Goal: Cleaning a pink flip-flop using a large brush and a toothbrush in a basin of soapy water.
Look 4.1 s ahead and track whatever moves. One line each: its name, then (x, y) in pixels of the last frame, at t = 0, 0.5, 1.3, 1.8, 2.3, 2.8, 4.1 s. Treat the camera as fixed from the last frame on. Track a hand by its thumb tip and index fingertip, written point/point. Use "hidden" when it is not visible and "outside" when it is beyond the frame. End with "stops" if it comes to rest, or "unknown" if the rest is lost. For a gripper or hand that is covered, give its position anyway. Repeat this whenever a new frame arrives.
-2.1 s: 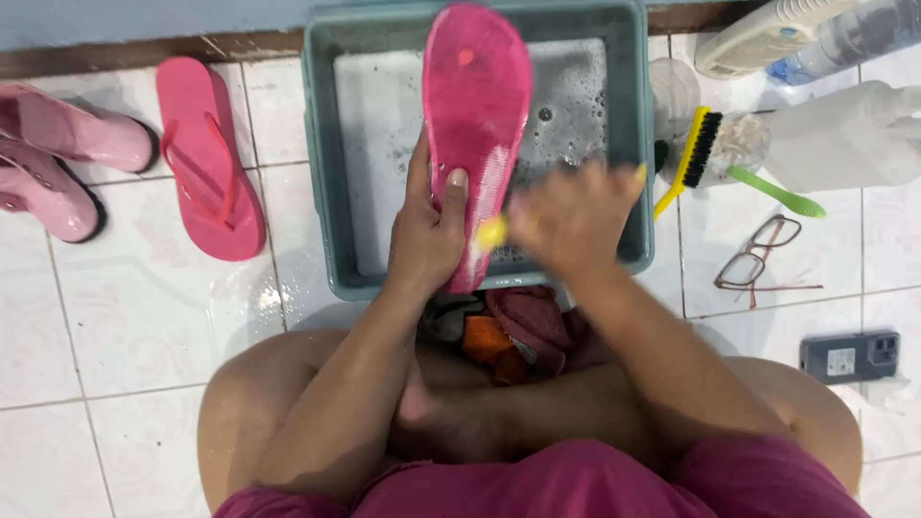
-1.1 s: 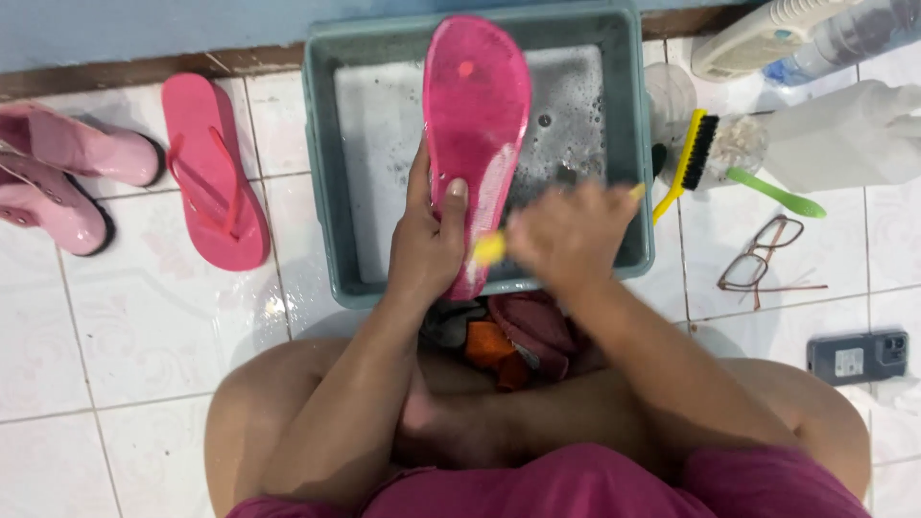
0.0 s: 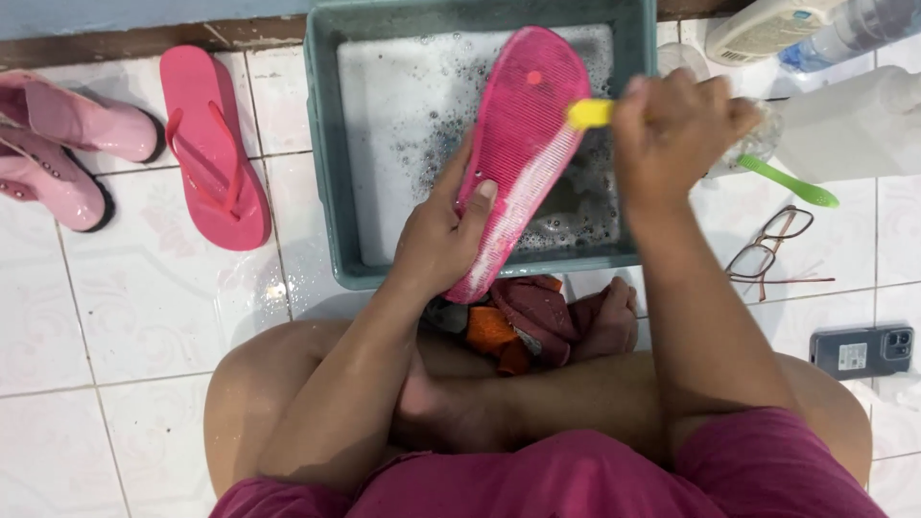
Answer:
pink flip-flop: (515, 161) (528, 161) (517, 151) (478, 130) (471, 129) (392, 104) (455, 120)
small yellow scrubbing brush: (655, 112) (595, 193) (666, 110) (551, 230) (575, 165) (551, 218) (527, 241)
left hand: (495, 178)/(472, 127) (494, 182)/(480, 123) (488, 176)/(470, 116) (455, 158)/(422, 105) (450, 150)/(421, 102) (386, 133)/(354, 109) (447, 149)/(436, 158)
right hand: (630, 87)/(640, 110) (569, 168)/(574, 199) (672, 80)/(667, 123) (502, 220)/(534, 245) (548, 143)/(558, 163) (517, 212)/(532, 217) (557, 118)/(527, 103)

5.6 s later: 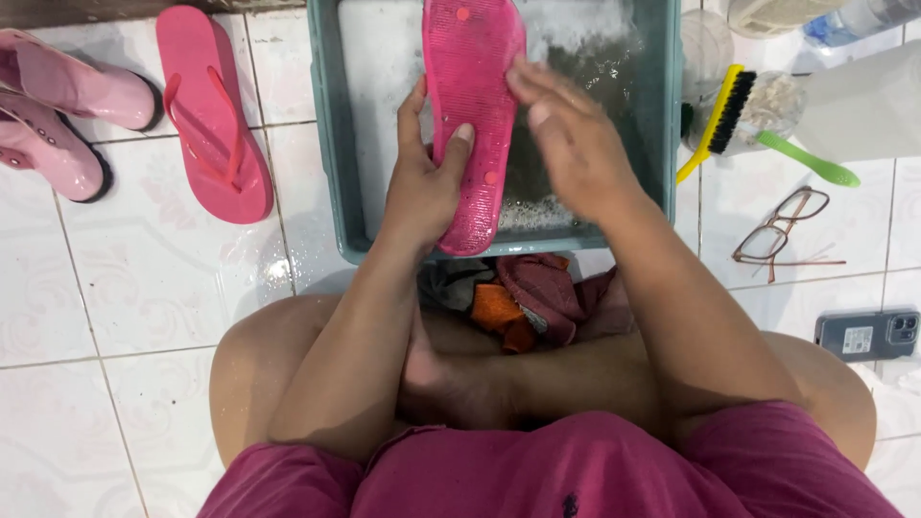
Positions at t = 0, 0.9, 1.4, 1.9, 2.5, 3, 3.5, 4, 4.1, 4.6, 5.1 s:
pink flip-flop: (472, 108) (453, 87) (477, 113) (470, 113) (466, 112) (483, 115) (480, 109) (473, 109) (475, 106) (474, 111) (465, 109)
small yellow scrubbing brush: hidden (572, 116) (535, 164) (545, 179) (537, 202) (562, 147) (562, 154) (559, 156) (550, 172) (555, 151) (547, 160)
left hand: (466, 125)/(431, 80) (464, 114)/(430, 107) (480, 131)/(459, 142) (468, 130)/(448, 137) (473, 130)/(452, 137) (479, 136)/(458, 138) (480, 128)/(463, 130) (474, 130)/(453, 131) (474, 128)/(454, 128) (475, 126)/(456, 132) (463, 123)/(448, 131)
right hand: (537, 110)/(511, 75) (572, 113)/(566, 128) (508, 154)/(527, 188) (520, 171)/(543, 190) (501, 204)/(521, 218) (541, 141)/(554, 175) (547, 128)/(559, 160) (548, 134)/(552, 169) (546, 152)/(555, 192) (544, 126)/(555, 163) (536, 141)/(547, 167)

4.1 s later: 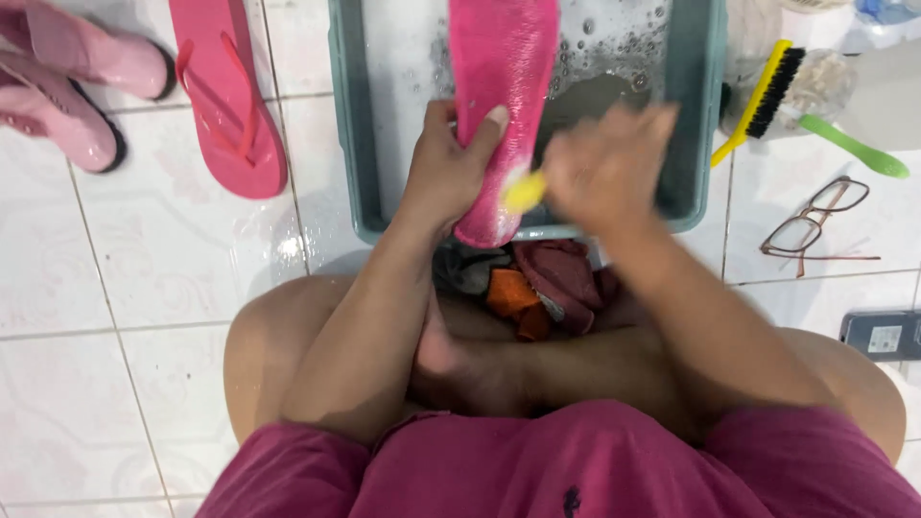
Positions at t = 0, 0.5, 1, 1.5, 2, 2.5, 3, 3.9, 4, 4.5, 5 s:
pink flip-flop: (502, 86) (501, 92) (491, 89) (490, 86) (487, 88) (482, 88) (480, 86) (489, 82) (488, 84) (487, 78) (469, 74)
small yellow scrubbing brush: (583, 158) (591, 135) (581, 145) (554, 188) (558, 190) (635, 119) (611, 138) (545, 188) stops
left hand: (501, 110)/(478, 110) (503, 108)/(480, 114) (490, 104)/(471, 113) (488, 102)/(468, 109) (486, 104)/(465, 113) (478, 92)/(472, 100) (497, 101)/(461, 85) (497, 102)/(463, 82) (495, 102)/(463, 79) (493, 100)/(460, 81) (482, 96)/(427, 43)
right hand: (575, 137)/(582, 179) (574, 109)/(583, 149) (565, 125)/(575, 152) (529, 175)/(544, 201) (531, 171)/(545, 206) (622, 90)/(622, 132) (604, 87)/(596, 88) (607, 80)/(580, 82) (592, 79)/(559, 84) (627, 93)/(617, 88) (539, 152)/(528, 137)

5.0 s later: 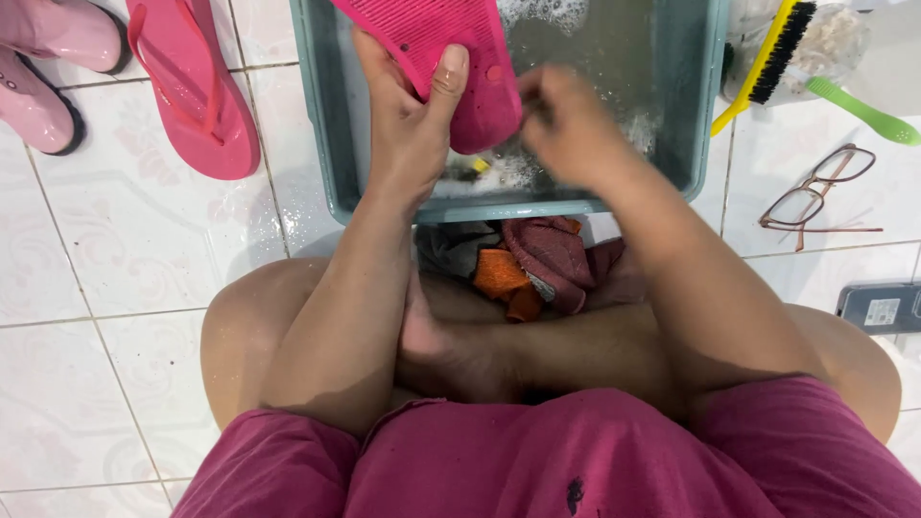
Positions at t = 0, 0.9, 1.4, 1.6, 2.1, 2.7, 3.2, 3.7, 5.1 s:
pink flip-flop: (439, 26) (433, 2) outside outside (410, 12) (383, 37) (348, 43) (433, 74) (498, 124)
small yellow scrubbing brush: (479, 165) hidden hidden hidden hidden hidden (529, 11) (595, 97) (562, 88)
left hand: (454, 51)/outside (462, 59)/outside (439, 39)/outside (418, 34)/outside (415, 32)/outside (368, 36)/outside (297, 42)/outside (347, 18)/(467, 39) (483, 66)/(537, 94)
right hand: (524, 118)/(512, 101) (437, 169)/(447, 163) (427, 149)/(437, 146) (474, 141)/(480, 139) (524, 169)/(525, 168) (472, 69)/(474, 76) (531, 20)/(537, 5) (601, 101)/(586, 92) (492, 121)/(509, 132)

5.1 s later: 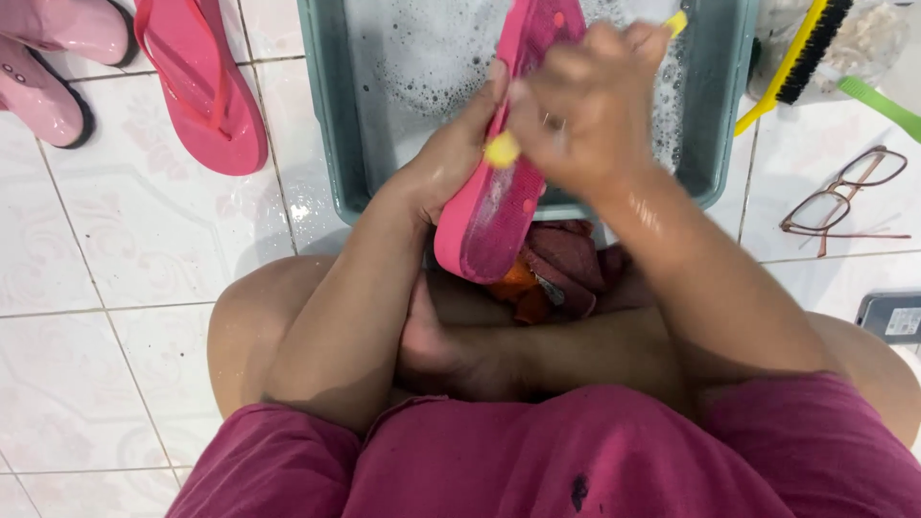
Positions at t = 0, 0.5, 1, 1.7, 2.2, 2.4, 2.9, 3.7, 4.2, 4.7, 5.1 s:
small yellow scrubbing brush: (584, 89) (573, 114) (529, 170) (577, 115) (561, 124) (519, 191) (543, 162) (578, 118) (513, 198) (541, 152) (529, 179)
left hand: (502, 67)/(558, 95) (506, 66)/(556, 112) (502, 69)/(555, 119) (504, 65)/(559, 115) (496, 70)/(551, 123) (504, 68)/(548, 134) (500, 74)/(551, 132) (515, 59)/(550, 131) (504, 64)/(545, 108) (497, 70)/(535, 100) (512, 78)/(536, 100)
right hand: (510, 122)/(527, 134) (579, 94)/(561, 132) (469, 187)/(483, 203) (497, 139)/(530, 170) (483, 167)/(512, 171) (461, 198)/(482, 209) (479, 179)/(509, 194) (482, 167)/(516, 175) (465, 204)/(487, 202) (469, 169)/(500, 181) (462, 191)/(495, 200)

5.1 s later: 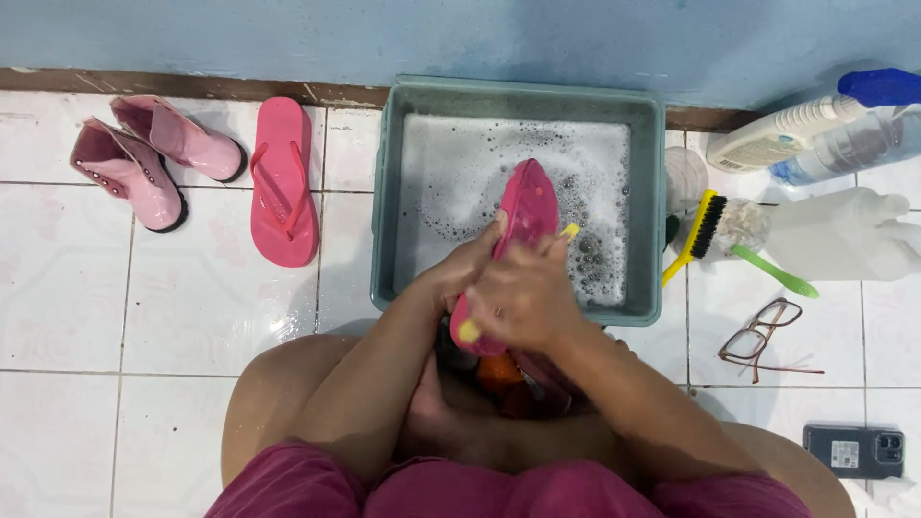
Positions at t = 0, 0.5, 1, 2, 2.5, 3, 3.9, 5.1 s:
pink flip-flop: (509, 253) (505, 264) (505, 250) (507, 252) (507, 253) (503, 223) (459, 190) (457, 189)
small yellow scrubbing brush: (520, 282) (526, 280) (547, 238) (509, 288) (548, 247) (581, 226) hidden (567, 226)
left hand: (510, 217)/(525, 235) (502, 206)/(524, 238) (505, 209)/(534, 238) (504, 214)/(519, 229) (511, 216)/(533, 237) (474, 186)/(524, 215) (488, 206)/(481, 178) (484, 215)/(487, 180)
right hand: (472, 285)/(494, 296) (486, 277)/(502, 287) (493, 253)/(511, 265) (466, 283)/(491, 292) (488, 261)/(510, 277) (573, 191)/(562, 227) (552, 193)/(521, 189) (606, 199)/(598, 188)

